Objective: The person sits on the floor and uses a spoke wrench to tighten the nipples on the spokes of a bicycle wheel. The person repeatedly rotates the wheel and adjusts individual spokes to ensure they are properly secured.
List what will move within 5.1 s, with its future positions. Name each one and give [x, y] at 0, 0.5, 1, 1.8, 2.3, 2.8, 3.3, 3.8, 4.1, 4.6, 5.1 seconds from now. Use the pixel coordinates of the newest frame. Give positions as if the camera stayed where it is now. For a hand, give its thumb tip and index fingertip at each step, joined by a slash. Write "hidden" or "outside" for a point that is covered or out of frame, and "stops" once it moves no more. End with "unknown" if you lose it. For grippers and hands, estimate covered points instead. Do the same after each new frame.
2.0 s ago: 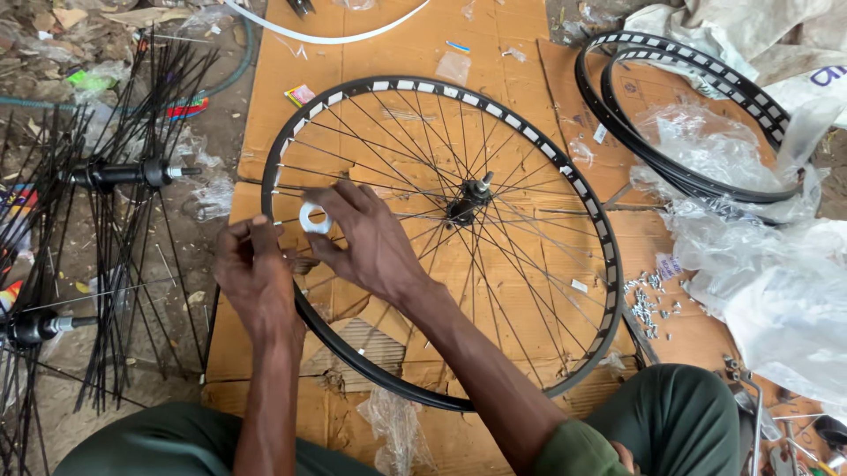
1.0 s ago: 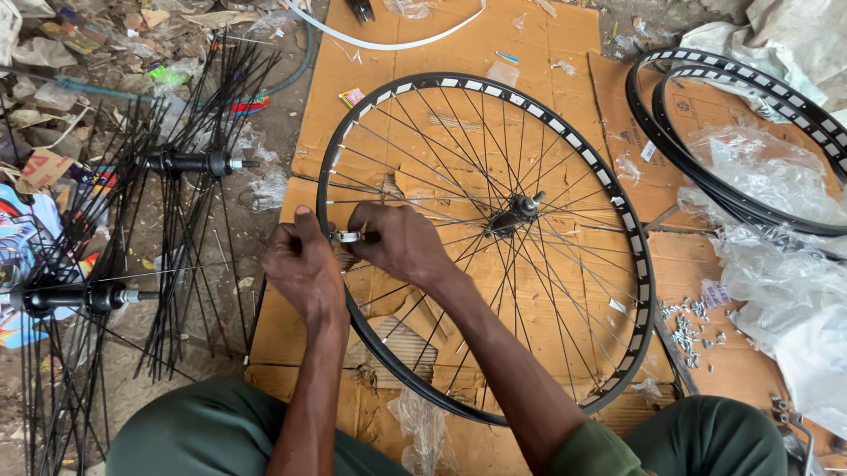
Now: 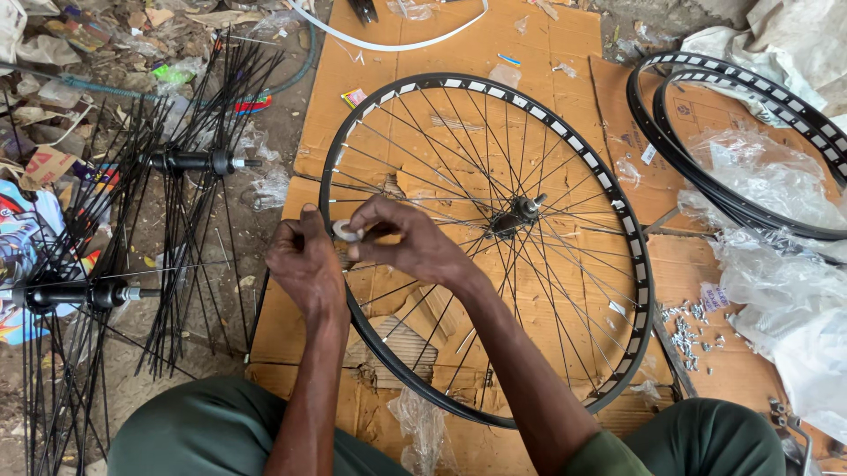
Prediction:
round silver spoke wrench: [347, 230] [346, 230] [359, 269] [350, 243] [351, 240] [345, 243] [347, 245] [368, 234] [367, 265] [360, 264] [358, 262]
left hand: [306, 209]/[321, 245] [304, 207]/[322, 242] [302, 204]/[334, 247] [302, 218]/[325, 239] [303, 217]/[324, 241] [305, 219]/[313, 251] [305, 212]/[320, 234] [301, 213]/[328, 243] [291, 209]/[335, 253] [292, 204]/[323, 262] [269, 204]/[327, 259]
right hand: [345, 253]/[352, 223] [347, 254]/[359, 231] [367, 287]/[348, 258] [353, 255]/[363, 230] [351, 257]/[358, 231] [352, 265]/[356, 238] [349, 258]/[356, 232] [368, 258]/[370, 225] [372, 279]/[357, 254] [358, 285]/[358, 265] [359, 288]/[360, 260]

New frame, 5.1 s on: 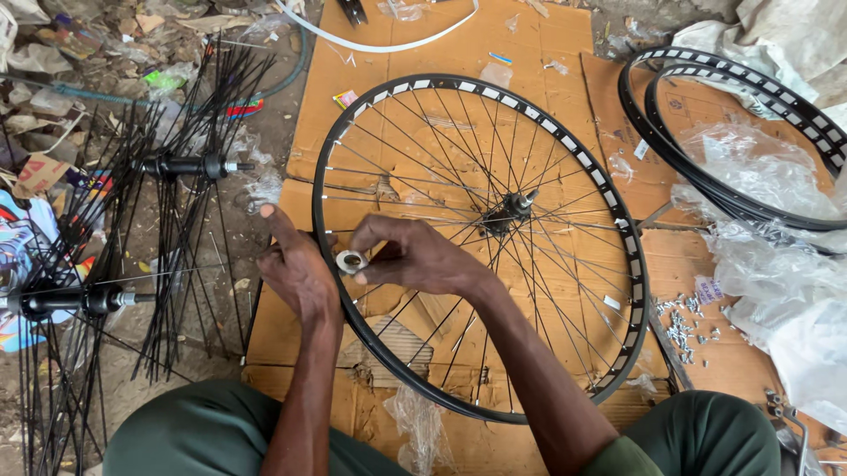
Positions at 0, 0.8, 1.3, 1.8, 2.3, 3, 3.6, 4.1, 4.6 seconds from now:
round silver spoke wrench: [351, 260] [352, 262] [351, 267] [354, 262] [342, 233] [345, 229] [336, 230] [333, 222] [335, 230]
left hand: [262, 206]/[320, 259] [262, 207]/[316, 260] [267, 201]/[309, 255] [262, 207]/[307, 247] [260, 210]/[318, 240] stops
right hand: [352, 286]/[353, 258] [347, 284]/[345, 259] [348, 283]/[346, 258] [355, 287]/[357, 260] [354, 244]/[339, 213] [348, 240]/[360, 222] [343, 252]/[355, 239] [332, 222]/[345, 224] [339, 238]/[347, 233]

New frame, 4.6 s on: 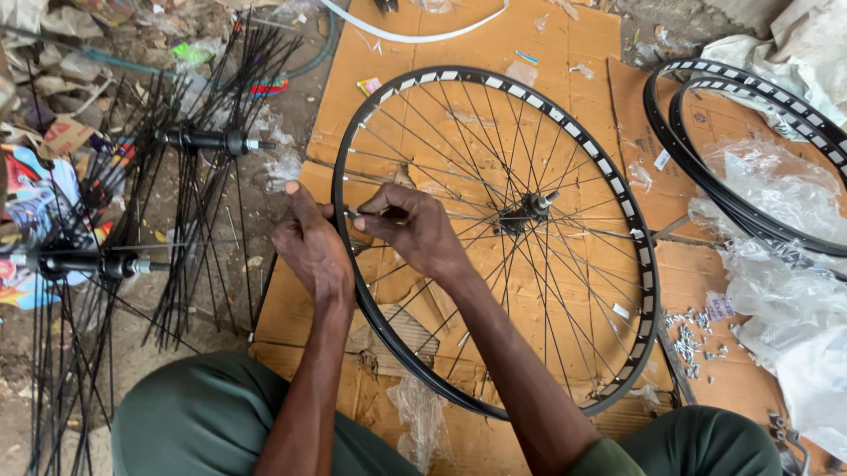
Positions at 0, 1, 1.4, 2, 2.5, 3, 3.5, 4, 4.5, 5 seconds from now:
round silver spoke wrench: [353, 214] [365, 248] [364, 245] [368, 221] [365, 219] [363, 222] [362, 219] [364, 224] [365, 225] [378, 215]
left hand: [290, 184]/[334, 220] [285, 185]/[332, 219] [284, 183]/[334, 214] [315, 189]/[329, 230] stops
right hand: [356, 223]/[364, 219] [361, 262]/[371, 238] [365, 269]/[377, 251] [372, 233]/[363, 207] [364, 243]/[370, 216] [361, 238]/[371, 210] [360, 229]/[371, 208] [367, 237]/[374, 213] [364, 235]/[372, 213] [370, 244]/[380, 214]

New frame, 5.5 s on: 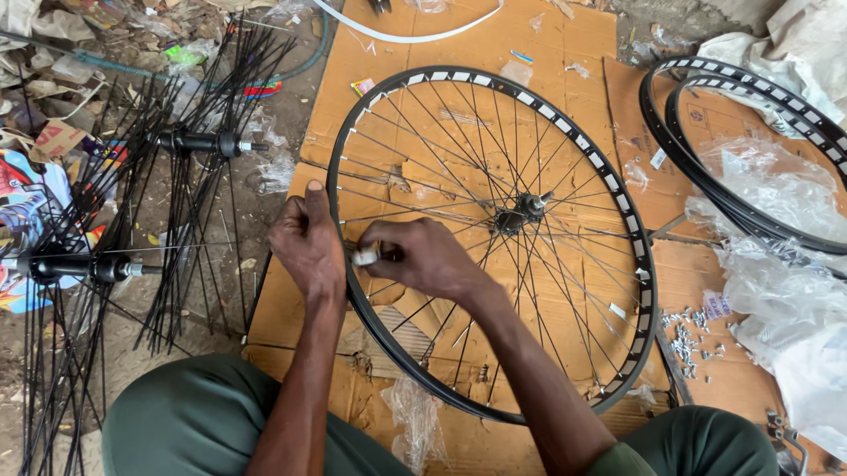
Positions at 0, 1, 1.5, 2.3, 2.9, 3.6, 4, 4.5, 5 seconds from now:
round silver spoke wrench: [365, 255] [354, 194] [353, 191] [354, 191] [357, 196] [369, 224] [361, 226] stops
left hand: [310, 184]/[322, 231] [320, 187]/[329, 196] [313, 183]/[330, 200] [307, 183]/[333, 200] [297, 180]/[323, 233] [297, 180]/[338, 209] [297, 179]/[330, 221] [295, 179]/[324, 231] [295, 178]/[323, 230]
right hand: [369, 270]/[364, 246] [349, 210]/[361, 191] [352, 216]/[367, 189] [350, 210]/[361, 183] [353, 209]/[367, 192] [370, 239]/[364, 211] [362, 241]/[368, 213] [363, 239]/[374, 217] [358, 246]/[369, 219]

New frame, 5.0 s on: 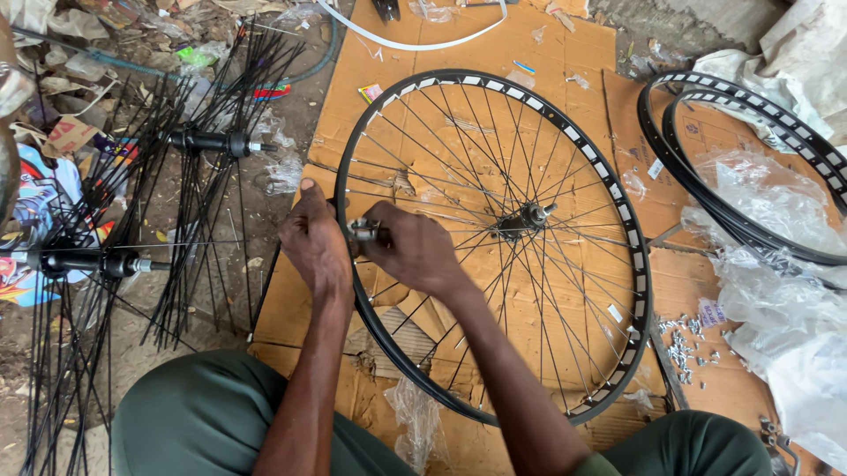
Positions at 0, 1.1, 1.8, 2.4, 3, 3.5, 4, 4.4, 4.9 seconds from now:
round silver spoke wrench: [363, 231] [384, 193] [365, 194] [378, 190] [366, 230] [362, 229] [363, 209] [374, 216] [362, 214]
left hand: [303, 180]/[328, 231] [309, 179]/[338, 189] [314, 177]/[340, 193] [300, 181]/[328, 231] [303, 179]/[327, 232] [302, 179]/[326, 232] [307, 177]/[332, 210] [324, 184]/[332, 220] [326, 185]/[335, 216]
right hand: [362, 248]/[373, 222] [374, 209]/[378, 181] [360, 214]/[374, 188] [368, 213]/[380, 188] [366, 246]/[373, 219] [362, 244]/[371, 219] [362, 224]/[374, 212] [371, 232]/[366, 206] [357, 237]/[366, 219]

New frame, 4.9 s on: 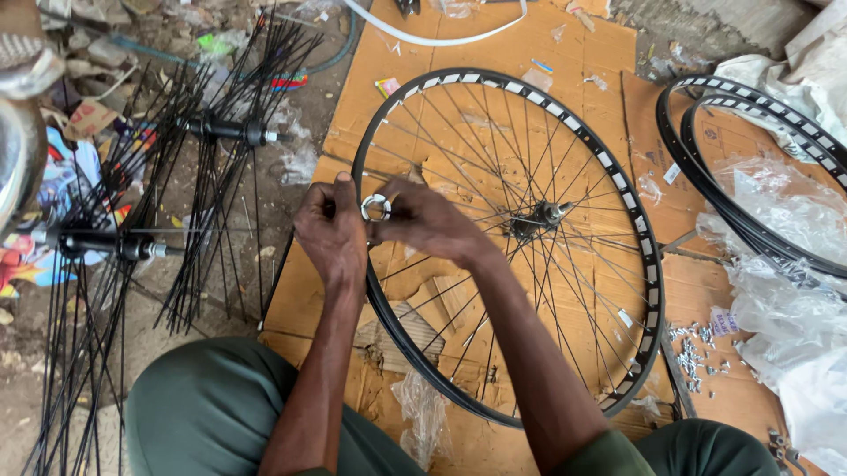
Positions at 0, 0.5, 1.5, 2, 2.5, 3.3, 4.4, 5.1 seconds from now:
round silver spoke wrench: [376, 208] [377, 203] [375, 209] [376, 212] [379, 241] stops
left hand: [342, 177]/[348, 208] [340, 176]/[347, 211] [336, 175]/[345, 218] [331, 176]/[347, 226] [328, 170]/[345, 235] [331, 169]/[345, 235] [331, 171]/[349, 234] [330, 169]/[342, 236]
right hand: [370, 230]/[380, 213] [373, 233]/[380, 206] [370, 226]/[377, 206] [374, 229]/[383, 211] [386, 259]/[374, 222] [373, 256]/[380, 225] [380, 260]/[384, 234] [376, 264]/[388, 247]

